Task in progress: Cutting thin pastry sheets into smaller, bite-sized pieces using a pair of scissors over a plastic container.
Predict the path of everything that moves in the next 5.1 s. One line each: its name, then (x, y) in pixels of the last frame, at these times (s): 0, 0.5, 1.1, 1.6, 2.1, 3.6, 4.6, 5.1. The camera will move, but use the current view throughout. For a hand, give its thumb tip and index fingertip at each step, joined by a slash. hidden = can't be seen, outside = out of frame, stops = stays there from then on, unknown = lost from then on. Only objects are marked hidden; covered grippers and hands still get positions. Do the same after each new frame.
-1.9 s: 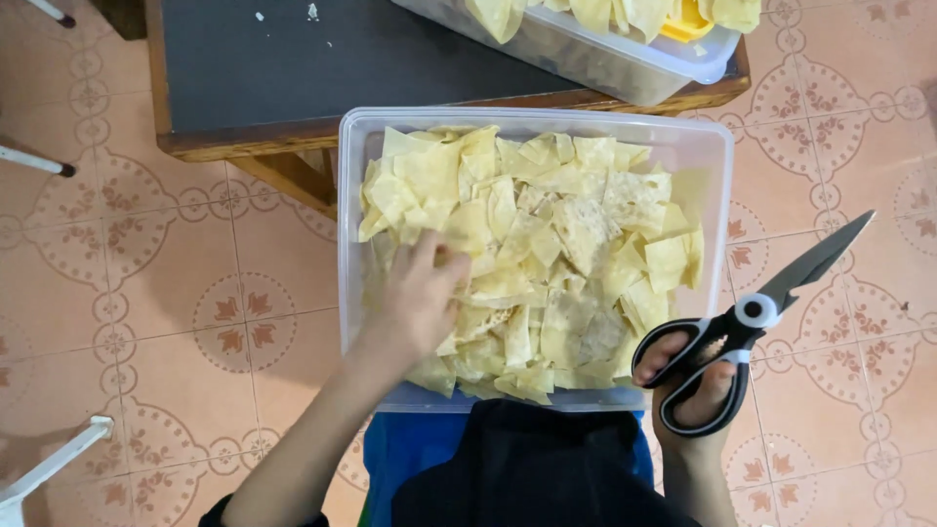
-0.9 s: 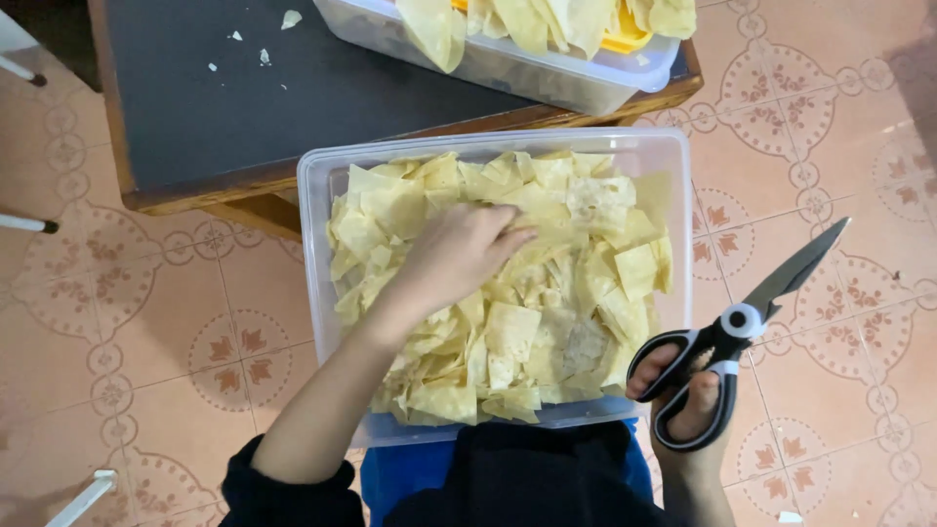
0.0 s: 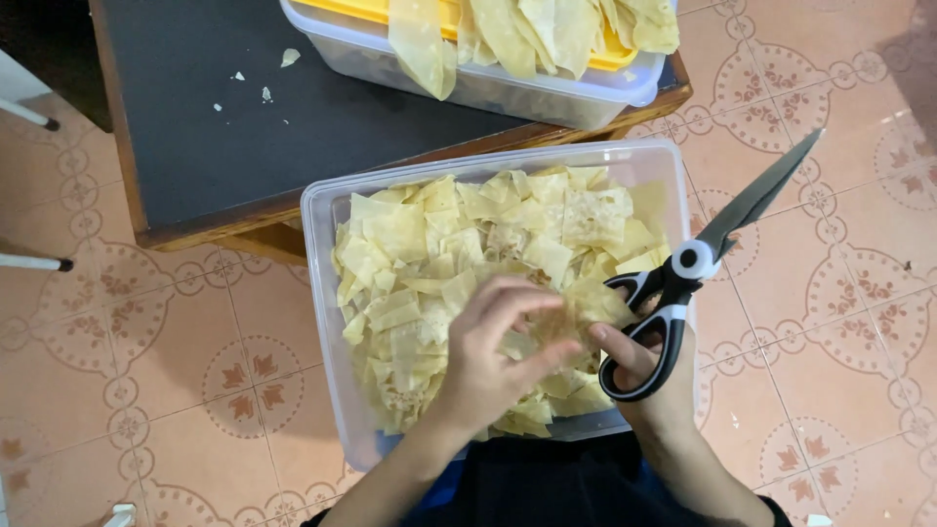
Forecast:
black and white kitchen scissors: (690, 265) (670, 261) (655, 256) (713, 302) (702, 303) (607, 352) (576, 391) (595, 392)
bundle of long pastry sheets: (647, 23) (647, 23) (647, 23) outside outside (490, 273) (543, 311) (574, 332)
thin translucent pastry piece: (583, 310) (551, 332) (540, 302) hidden hidden hidden hidden hidden
left hand: (579, 342)/(561, 304) (517, 313)/(526, 307) (503, 283)/(503, 267) (632, 21)/outside outside (485, 277)/(487, 223) (478, 365)/(464, 351) (526, 373)/(536, 359)
right hand: (593, 325)/(613, 293) (582, 326)/(599, 324) (599, 315)/(605, 304) (643, 343)/(651, 334) (639, 344)/(644, 341) (574, 397)/(575, 379) (593, 489)/(541, 386) (574, 454)/(582, 441)

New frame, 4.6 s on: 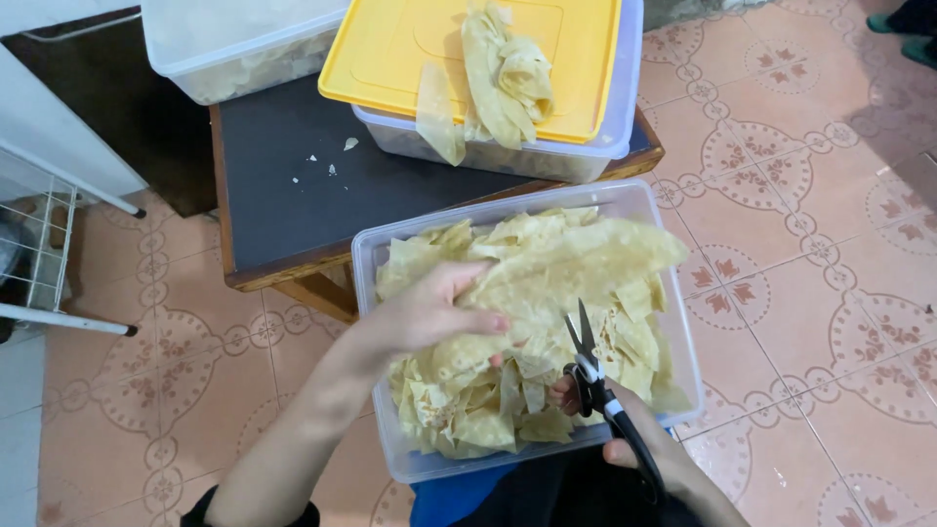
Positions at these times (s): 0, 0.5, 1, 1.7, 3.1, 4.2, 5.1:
black and white kitchen scissors: (591, 375) (612, 391) (633, 407) (624, 405) (623, 392) (632, 388) (635, 321)
bundle of long pastry sheets: (553, 278) (584, 312) (610, 338) (586, 352) (594, 331) (591, 327) (562, 382)
left hand: (508, 325)/(496, 325) (546, 352)/(555, 343) (574, 371)/(553, 362) (572, 375)/(565, 371) (591, 342)/(577, 305) (577, 329)/(564, 304) (547, 395)/(542, 357)
right hand: (610, 446)/(562, 381) (597, 445)/(605, 440) (608, 458)/(617, 456) (612, 447)/(607, 458) (627, 448)/(593, 418) (608, 431)/(617, 465) (590, 384)/(592, 365)

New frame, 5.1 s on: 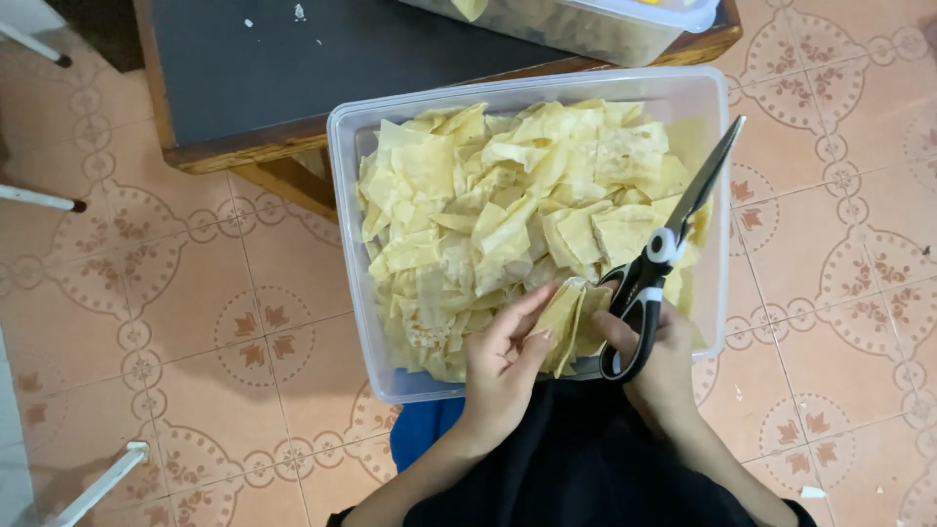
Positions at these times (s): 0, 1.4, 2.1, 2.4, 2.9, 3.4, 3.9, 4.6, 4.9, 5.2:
black and white kitchen scissors: (660, 250) (669, 282) (637, 281) (611, 264) (646, 249) (600, 271) (624, 256) (617, 267) (623, 256) (662, 242)
bundle of long pastry sheets: (571, 319) (499, 299) (463, 290) (548, 313) (547, 316) (547, 309) (551, 318) (552, 313) (557, 312) (558, 318)
left hand: (550, 330)/(548, 286) (531, 317)/(489, 256) (454, 295)/(449, 236) (541, 327)/(555, 278) (564, 343)/(541, 270) (541, 330)/(547, 271) (544, 330)/(549, 276) (541, 340)/(526, 261) (548, 341)/(527, 260) (571, 338)/(547, 271)
right hand: (595, 316)/(600, 295) (616, 341)/(642, 317) (611, 331)/(626, 310) (548, 333)/(572, 304) (561, 328)/(582, 303) (543, 337)/(570, 314) (558, 323)/(573, 301) (552, 332)/(570, 303) (554, 336)/(578, 302) (582, 317)/(591, 292)

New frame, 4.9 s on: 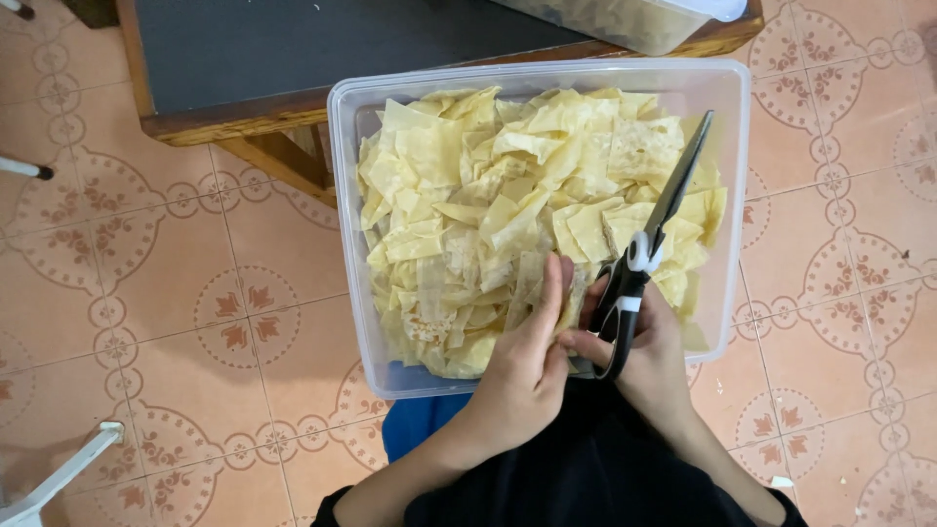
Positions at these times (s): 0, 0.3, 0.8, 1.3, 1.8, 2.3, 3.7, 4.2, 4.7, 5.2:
black and white kitchen scissors: (641, 255) (681, 242) (670, 265) (633, 278) (655, 268) (682, 277) (692, 293) (632, 262) (629, 262) (619, 268)
bundle of long pastry sheets: (571, 310) (572, 316) (562, 320) (538, 309) (564, 316) (565, 320) (562, 328) (560, 312) stops
left hand: (561, 340)/(546, 256) (587, 338)/(567, 269) (566, 331)/(562, 279) (529, 315)/(520, 247) (569, 339)/(549, 260) (569, 329)/(551, 258) (563, 343)/(568, 282) (536, 330)/(563, 274) (559, 332)/(552, 259) (541, 320)/(547, 255)
right hand: (565, 334)/(591, 300) (594, 316)/(604, 290) (586, 325)/(591, 308) (552, 348)/(568, 313) (583, 329)/(601, 333) (588, 330)/(603, 305) (576, 346)/(596, 334) (555, 342)/(577, 299) (556, 330)/(574, 308) (547, 330)/(570, 303)

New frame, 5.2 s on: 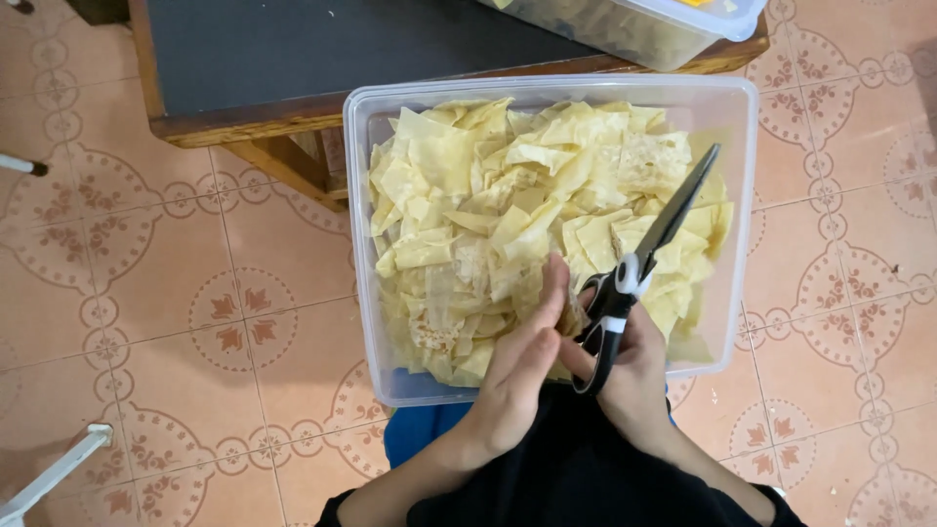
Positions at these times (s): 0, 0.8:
black and white kitchen scissors: (627, 277) (679, 284)
left hand: (554, 328)/(558, 263) (566, 331)/(566, 285)
right hand: (554, 337)/(578, 311) (586, 343)/(600, 325)

